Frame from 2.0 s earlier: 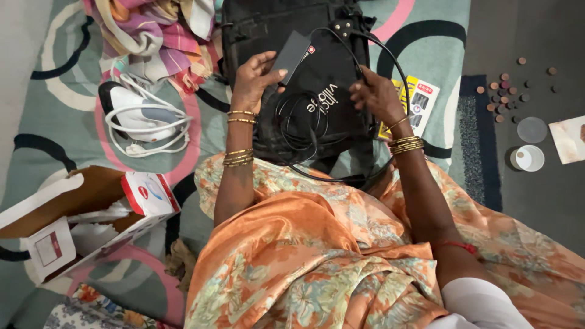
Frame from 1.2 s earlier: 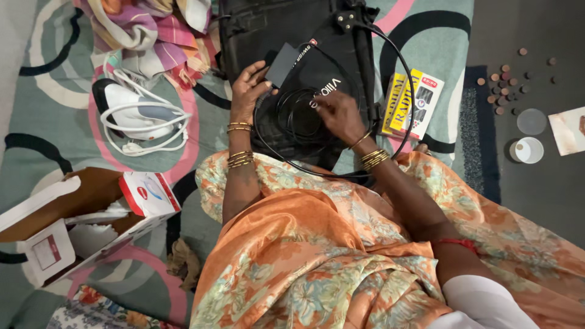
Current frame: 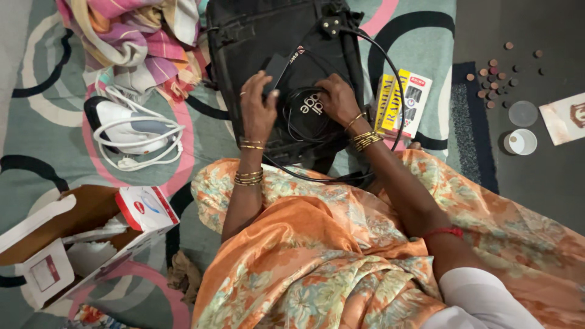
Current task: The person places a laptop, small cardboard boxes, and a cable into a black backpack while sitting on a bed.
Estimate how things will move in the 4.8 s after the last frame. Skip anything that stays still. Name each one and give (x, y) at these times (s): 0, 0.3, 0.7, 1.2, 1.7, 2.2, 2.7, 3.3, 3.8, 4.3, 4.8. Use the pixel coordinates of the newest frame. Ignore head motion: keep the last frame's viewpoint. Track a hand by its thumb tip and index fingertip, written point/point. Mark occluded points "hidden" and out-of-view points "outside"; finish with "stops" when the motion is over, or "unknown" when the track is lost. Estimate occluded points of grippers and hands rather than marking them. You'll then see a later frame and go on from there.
black laptop charger with cable: (302, 99) (299, 98) (302, 94) (301, 95) (304, 95) (311, 94) (312, 83) stops
left hand: (277, 91)/(269, 77) (310, 106)/(300, 84) (294, 90)/(297, 86) (305, 105)/(295, 99) (317, 112)/(301, 89) (313, 93)/(293, 62) (284, 96)/(270, 71) (293, 94)/(277, 67) (318, 107)/(302, 89) (299, 99)/(299, 75) (277, 89)/(274, 81)
right hand: (320, 95)/(317, 85) (319, 91)/(315, 82) (322, 94)/(317, 75) (325, 106)/(330, 90) (339, 105)/(341, 72) (344, 93)/(344, 71) (344, 90)/(353, 73) (335, 91)/(352, 77) (338, 96)/(351, 79) (333, 100)/(347, 105) (330, 105)/(340, 109)

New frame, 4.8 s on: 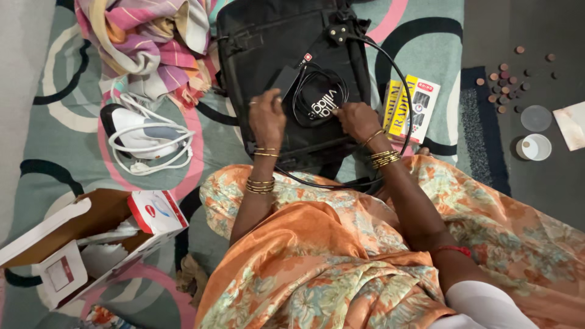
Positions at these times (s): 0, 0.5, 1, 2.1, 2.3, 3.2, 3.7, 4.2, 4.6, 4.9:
black laptop charger with cable: (311, 93) (302, 93) (300, 92) (303, 88) (301, 86) (303, 88) (303, 90) (302, 91) (299, 88) (304, 82)
left hand: (279, 99)/(277, 91) (273, 110)/(259, 95) (269, 108)/(258, 101) (298, 110)/(287, 86) (324, 123)/(313, 94) (321, 135)/(314, 112) (322, 137)/(313, 115) (321, 136)/(312, 117) (323, 136)/(313, 114) (327, 132)/(317, 109)
right hand: (333, 113)/(343, 117) (317, 121)/(328, 122) (313, 123)/(322, 123) (345, 149)/(345, 144) (348, 138)/(351, 137) (362, 109)/(363, 102) (379, 68)/(375, 53) (358, 75)/(349, 63) (311, 56)/(300, 40) (250, 82)/(243, 77)

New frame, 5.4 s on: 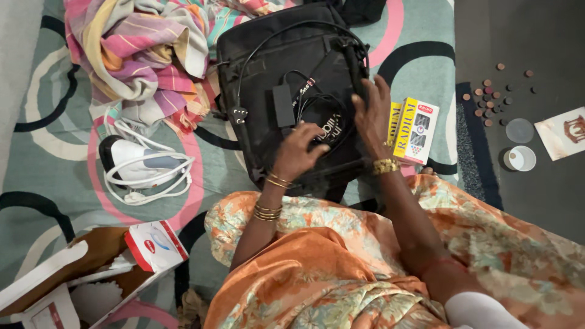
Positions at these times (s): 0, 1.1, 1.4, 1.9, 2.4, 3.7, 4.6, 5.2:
black laptop charger with cable: (306, 110) (311, 112) (312, 116) (312, 119) (309, 115) (307, 116) (309, 122) (309, 115)
left hand: (327, 147)/(322, 132) (300, 158)/(278, 151) (341, 182)/(330, 182) (348, 181)/(347, 182) (290, 130)/(277, 114) (290, 151)/(274, 138) (300, 152)/(284, 140) (339, 158)/(328, 127)
right hand: (355, 98)/(364, 83) (355, 111)/(351, 88) (352, 112)/(345, 91) (353, 133)/(347, 118) (339, 137)/(345, 106) (333, 184)/(334, 168) (351, 164)/(355, 165) (359, 149)/(356, 146)

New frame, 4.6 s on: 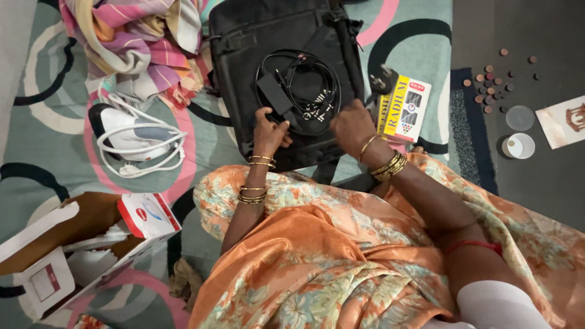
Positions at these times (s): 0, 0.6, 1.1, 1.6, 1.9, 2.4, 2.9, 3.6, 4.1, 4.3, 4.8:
black laptop charger with cable: (297, 91) (297, 83) (294, 84) (294, 87) (292, 87) (292, 88) (305, 87) (318, 89) (320, 96) stops
black backpack: (287, 80) (287, 80) (287, 80) (287, 80) (287, 80) (287, 80) (287, 80) (287, 80) (280, 74) (279, 74) (274, 73)
left hand: (287, 123)/(272, 111) (326, 129)/(315, 95) (333, 129)/(321, 95) (331, 128)/(325, 100) (332, 128)/(324, 99) (331, 127)/(322, 96) (259, 103)/(250, 93) (269, 159)/(260, 103) (259, 131)/(230, 107) (254, 128)/(227, 111) (239, 116)/(238, 108)
right hand: (338, 135)/(342, 136) (347, 120)/(344, 118) (343, 117)/(343, 104) (342, 95)/(354, 84) (338, 85)/(353, 71) (324, 90)/(345, 72) (341, 80)/(347, 65) (352, 80)/(354, 66) (349, 82)/(352, 72) (349, 83)/(352, 75) (347, 83)/(351, 89)

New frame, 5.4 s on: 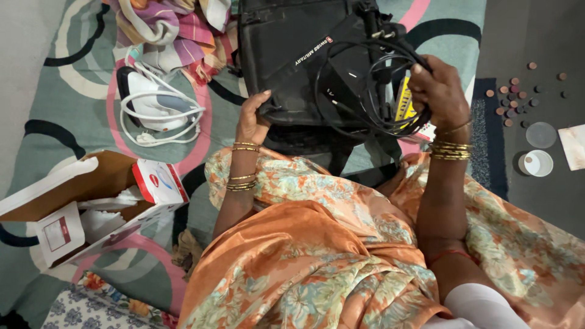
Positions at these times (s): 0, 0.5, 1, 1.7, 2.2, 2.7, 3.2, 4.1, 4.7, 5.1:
black laptop charger with cable: (370, 90) (369, 131) (359, 166) (295, 155) (312, 115) hidden hidden hidden hidden hidden
black backpack: (314, 64) (318, 69) (314, 71) (315, 71) (304, 57) (310, 46) (316, 53) (325, 66) (325, 66) (330, 63)
left hand: (265, 95)/(265, 94) (275, 84)/(276, 83) (276, 73)/(279, 73) (293, 50)/(302, 49) (285, 53)/(292, 57) (270, 82)/(270, 75) (269, 106)/(265, 90) (268, 102)/(258, 81) (366, 134)/(356, 135) (362, 133)/(356, 137)
right hand: (414, 67)/(409, 69) (410, 106)/(398, 102) (414, 147)/(393, 128) (320, 126)/(315, 128) (344, 87)/(346, 82) (330, 102)/(335, 93) (315, 131)/(316, 118) (387, 122)/(394, 122) (401, 108)/(401, 112) (400, 108)/(398, 107)

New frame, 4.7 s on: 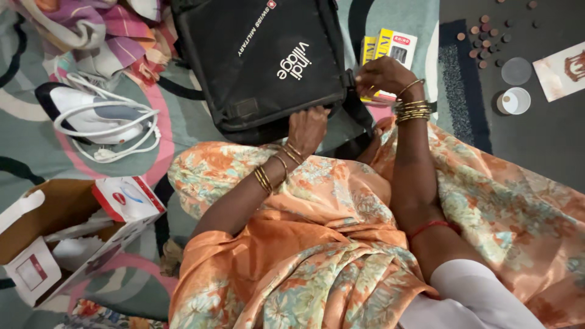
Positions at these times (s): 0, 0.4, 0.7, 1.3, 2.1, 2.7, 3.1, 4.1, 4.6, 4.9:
black backpack: (262, 50) (263, 49) (262, 49) (263, 50) (273, 50) (263, 54) (257, 56) (249, 61) (249, 62) (243, 67)
left hand: (328, 112)/(319, 115) (323, 113)/(318, 118) (325, 113)/(317, 119) (309, 122)/(306, 123) (260, 136)/(251, 137) (213, 133)/(208, 135) (209, 131)/(208, 131) (210, 128)/(210, 128) (210, 118)/(211, 117) (204, 127)/(206, 126)
right hand: (360, 79)/(362, 83) (360, 79)/(358, 78) (343, 94)/(339, 56) (353, 69)/(347, 44) (304, 106)/(300, 85) (288, 125)/(288, 116) (287, 132)/(286, 123) (239, 143)/(229, 133) (237, 144)/(232, 137) (239, 143)/(235, 135)

